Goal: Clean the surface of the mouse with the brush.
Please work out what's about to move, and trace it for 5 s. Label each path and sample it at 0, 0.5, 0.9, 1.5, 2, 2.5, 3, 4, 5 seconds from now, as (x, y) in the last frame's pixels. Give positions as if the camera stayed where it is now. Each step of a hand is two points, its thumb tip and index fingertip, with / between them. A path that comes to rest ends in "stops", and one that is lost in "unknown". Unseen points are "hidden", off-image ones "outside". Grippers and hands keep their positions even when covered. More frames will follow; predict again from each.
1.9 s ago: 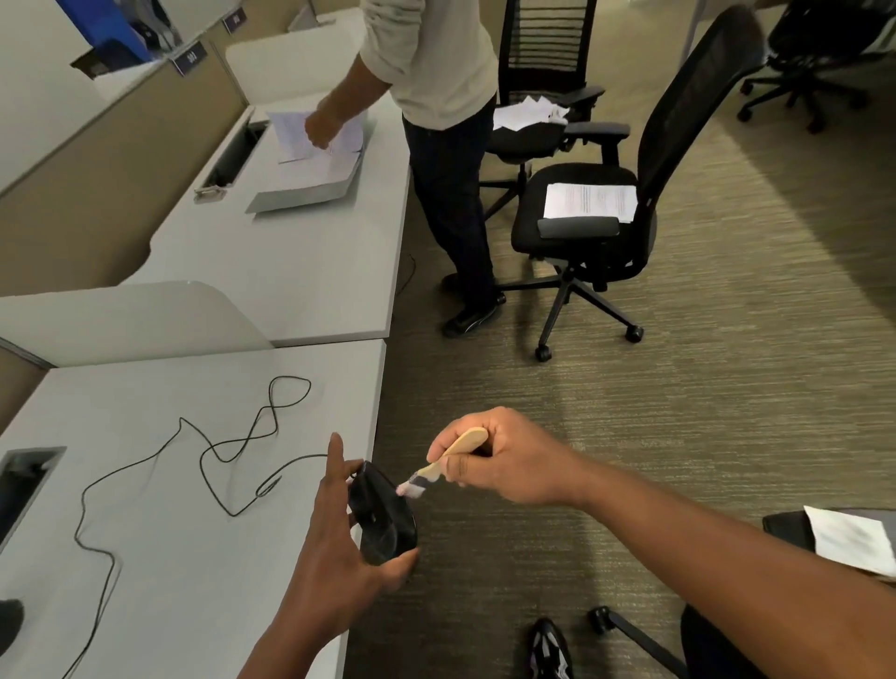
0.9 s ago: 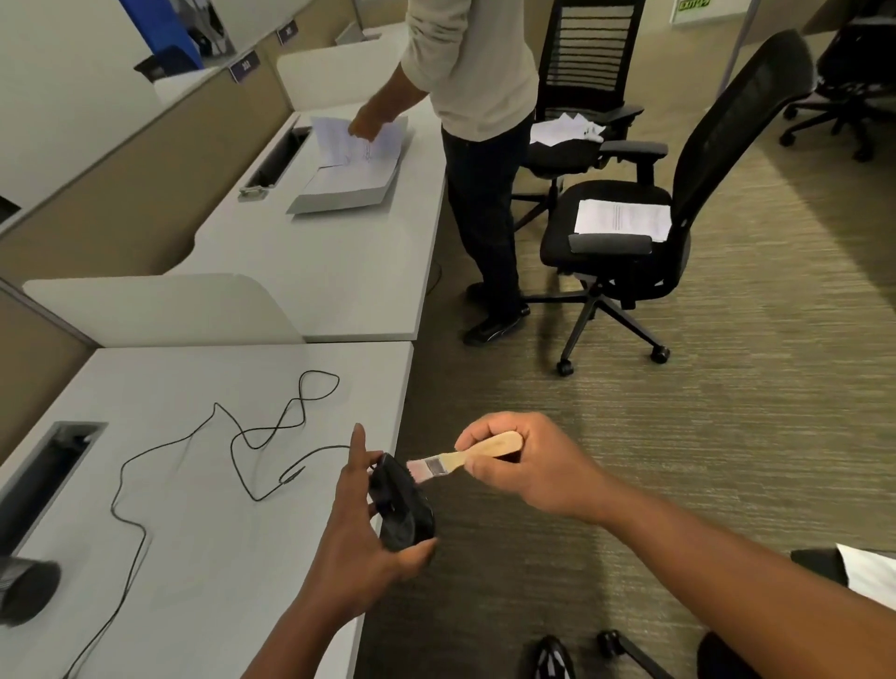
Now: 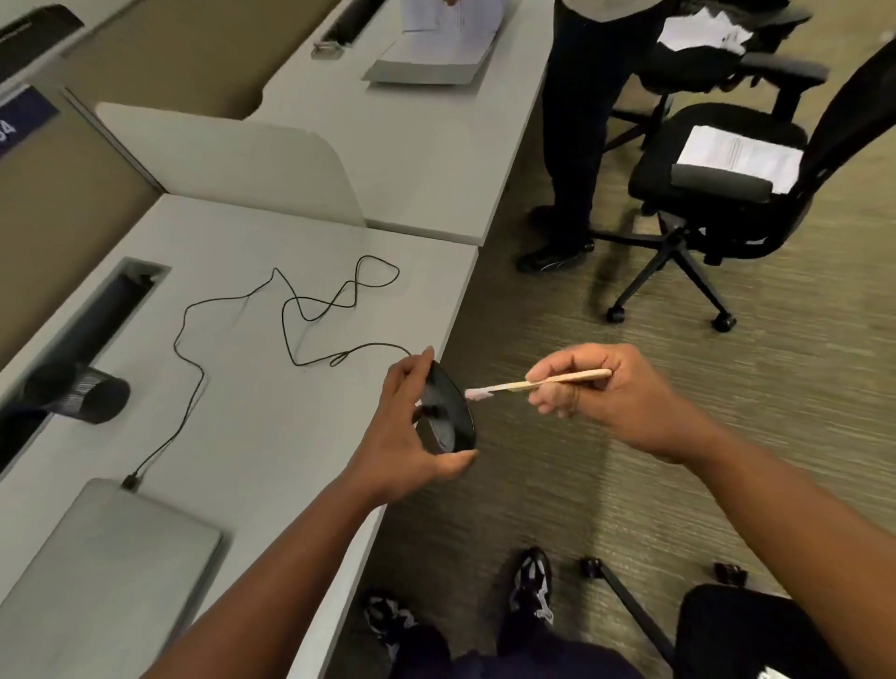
small wooden-handled brush: (538, 384) (521, 400) (513, 412) (506, 404) (511, 403) (513, 391) (502, 389) (513, 390) (534, 364)
right hand: (538, 396)/(527, 384) (517, 416)/(512, 410) (510, 423)/(503, 422) (502, 412)/(498, 412) (510, 419)/(505, 419) (508, 401)/(504, 401) (501, 407)/(497, 404) (512, 405)/(506, 403) (529, 373)/(527, 365)

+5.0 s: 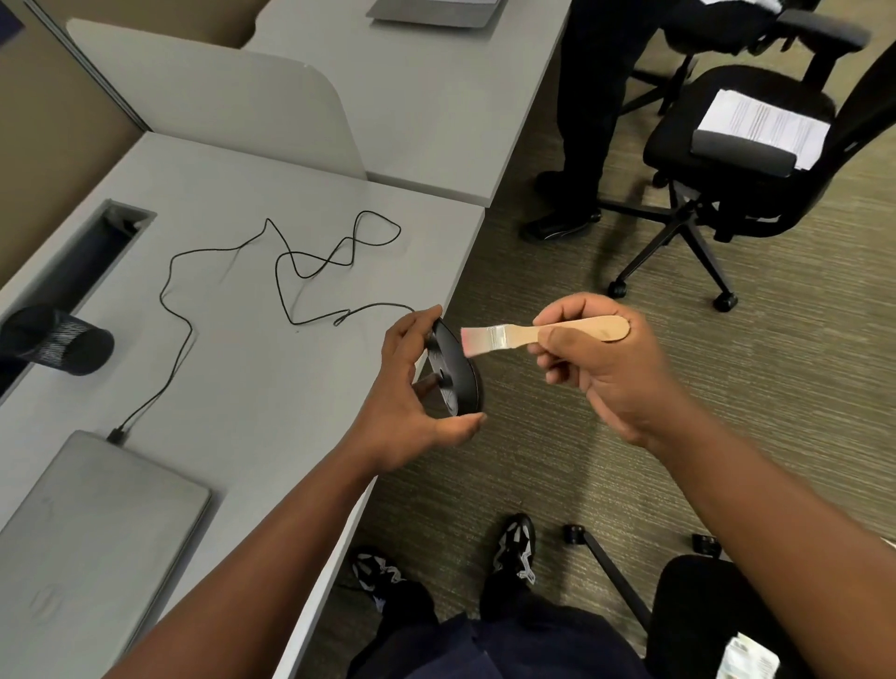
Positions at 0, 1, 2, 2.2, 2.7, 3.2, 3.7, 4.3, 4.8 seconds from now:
black wired mouse: (455, 368) (444, 355) (450, 362) (446, 361) (446, 363) (448, 366) (452, 365) (459, 378) (463, 388)
small wooden-handled brush: (543, 335) (543, 336) (522, 334) (524, 372) (539, 384) (546, 370) (560, 347) (542, 332) (537, 331)
left hand: (481, 424)/(442, 312) (469, 418)/(431, 304) (461, 427)/(436, 310) (459, 428)/(432, 311) (453, 432)/(434, 315) (453, 437)/(431, 314) (460, 433)/(429, 312) (464, 434)/(442, 321) (471, 427)/(454, 331)
right hand: (536, 344)/(536, 335) (542, 337)/(540, 326) (521, 357)/(505, 342) (531, 393)/(513, 384) (540, 401)/(532, 397) (546, 385)/(533, 372) (552, 349)/(544, 340) (545, 344)/(536, 329) (541, 317)/(535, 319)

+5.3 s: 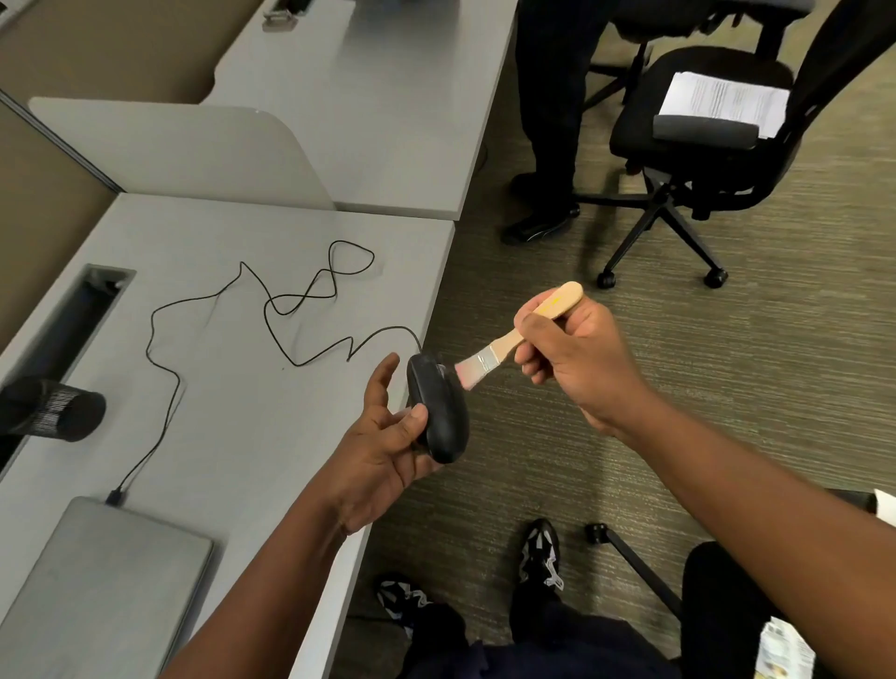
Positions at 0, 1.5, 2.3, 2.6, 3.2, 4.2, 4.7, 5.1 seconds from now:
black wired mouse: (438, 407) (434, 412) (432, 414) (449, 419) (448, 427) (449, 424) stops
small wooden-handled brush: (518, 335) (526, 326) (524, 324) (490, 342) (503, 327) (498, 339) (493, 350) (507, 323)
left hand: (429, 419)/(406, 352) (421, 423)/(442, 404) (419, 415)/(447, 396) (433, 432)/(454, 412) (433, 436)/(456, 417) (439, 436)/(455, 423) (439, 436)/(454, 425) (447, 431)/(458, 425)
right hand: (520, 315)/(515, 322) (528, 308)/(524, 319) (534, 302)/(523, 317) (498, 313)/(494, 328) (506, 307)/(501, 317) (488, 321)/(495, 324) (479, 340)/(490, 344) (488, 323)/(500, 330)

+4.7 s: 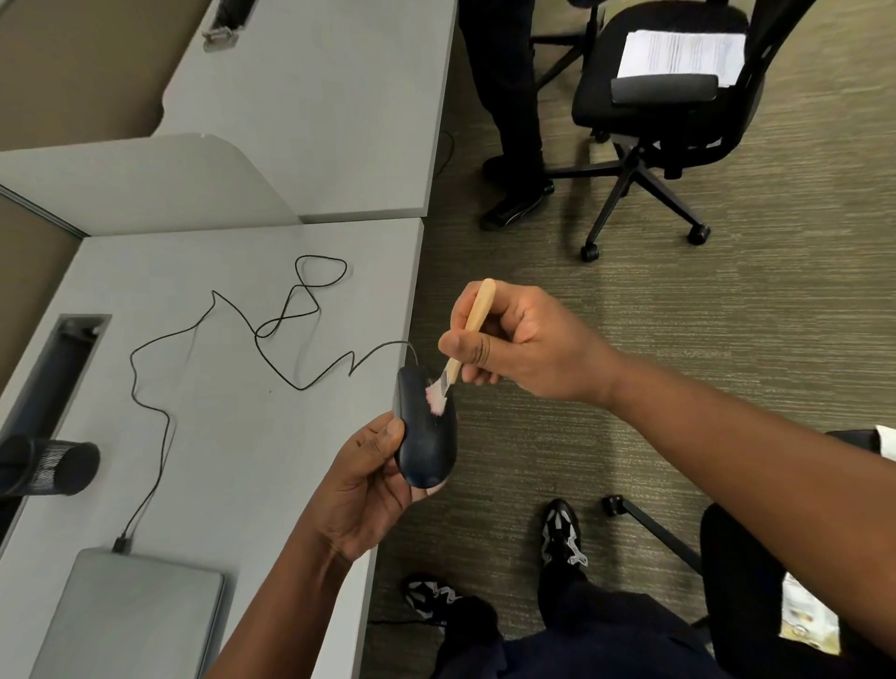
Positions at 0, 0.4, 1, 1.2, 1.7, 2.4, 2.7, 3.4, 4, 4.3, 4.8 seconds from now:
small wooden-handled brush: (462, 347) (472, 318) (460, 336) (472, 310) (478, 340) (490, 327) (493, 321) (478, 376) (475, 372) (463, 365) (472, 380)
left hand: (418, 442)/(437, 427) (425, 436)/(441, 426) (432, 439)/(452, 431) (422, 434)/(438, 423) (416, 426)/(438, 409) (418, 434)/(435, 414) (419, 431)/(434, 414) (431, 427)/(443, 408) (425, 413)/(429, 399) (423, 419)/(425, 398) (423, 426)/(423, 401)
right hand: (445, 340)/(458, 341) (452, 321)/(467, 325) (438, 333)/(457, 337) (457, 312)/(470, 313) (476, 318)/(479, 327) (486, 318)/(483, 328) (486, 314)/(482, 321) (478, 379)/(478, 385) (471, 368)/(469, 384) (458, 368)/(457, 381) (465, 379)/(469, 394)

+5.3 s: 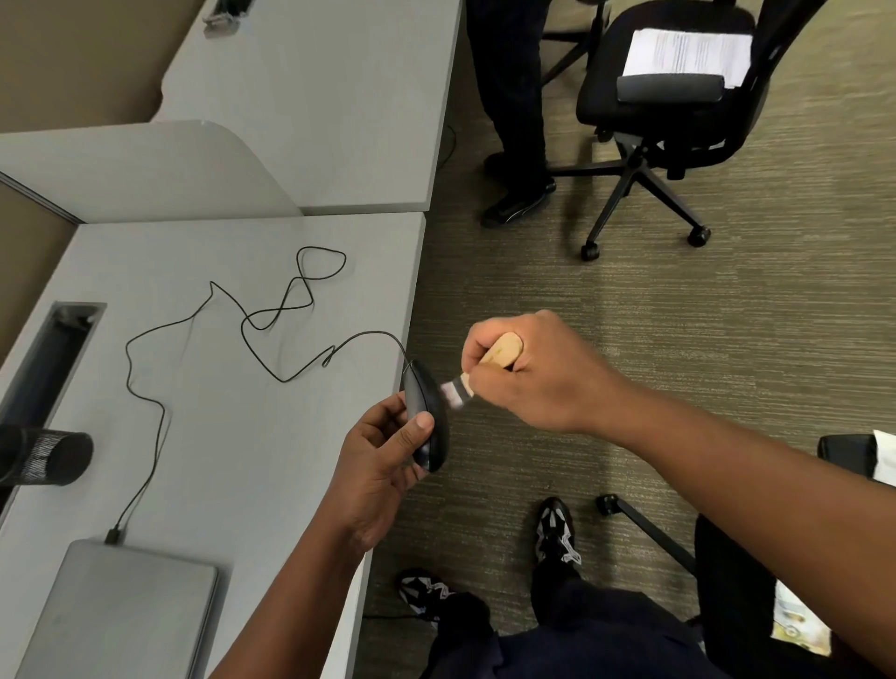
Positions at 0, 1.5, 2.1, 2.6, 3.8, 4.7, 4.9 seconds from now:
small wooden-handled brush: (482, 371) (474, 369) (500, 345) (483, 347) (463, 363) (460, 358) (485, 340)
left hand: (427, 418)/(424, 399) (429, 415)/(426, 398) (398, 410)/(439, 396) (406, 415)/(443, 402) (414, 419)/(447, 423) (409, 417)/(440, 420) (408, 418)/(441, 418)
right hand: (476, 371)/(476, 387) (472, 377)/(470, 388) (497, 346)/(485, 347) (479, 359)/(474, 350) (450, 372)/(456, 382) (457, 363)/(459, 369) (468, 348)/(468, 356)

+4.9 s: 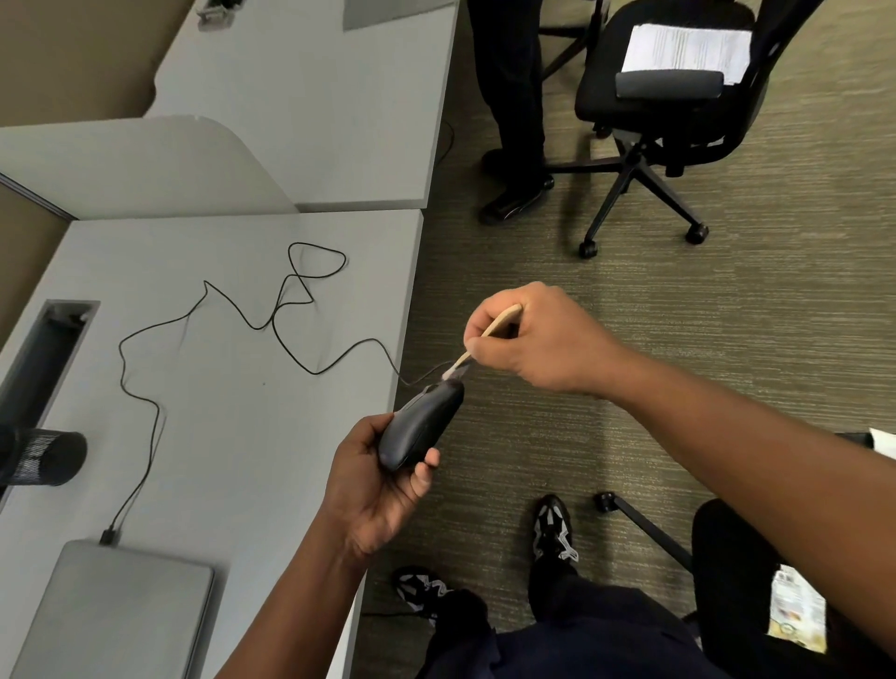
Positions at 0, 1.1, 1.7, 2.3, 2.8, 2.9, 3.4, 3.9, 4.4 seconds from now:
black wired mouse: (420, 426) (430, 420) stops
small wooden-handled brush: (483, 340) (472, 347) (489, 362) (498, 342) (502, 335) (496, 346) (492, 351) (490, 358) (493, 345)
left hand: (405, 419)/(438, 419) (412, 411)/(442, 394) (416, 414)/(436, 384) (420, 417)/(430, 382) (437, 430)/(428, 381) stops
right hand: (467, 348)/(467, 357) (463, 358)/(461, 354) (484, 376)/(482, 368) (494, 355)/(490, 349) (493, 351)/(489, 346) (489, 361)/(485, 356) (490, 369)/(483, 366) (490, 374)/(481, 369) (490, 361)/(482, 352)

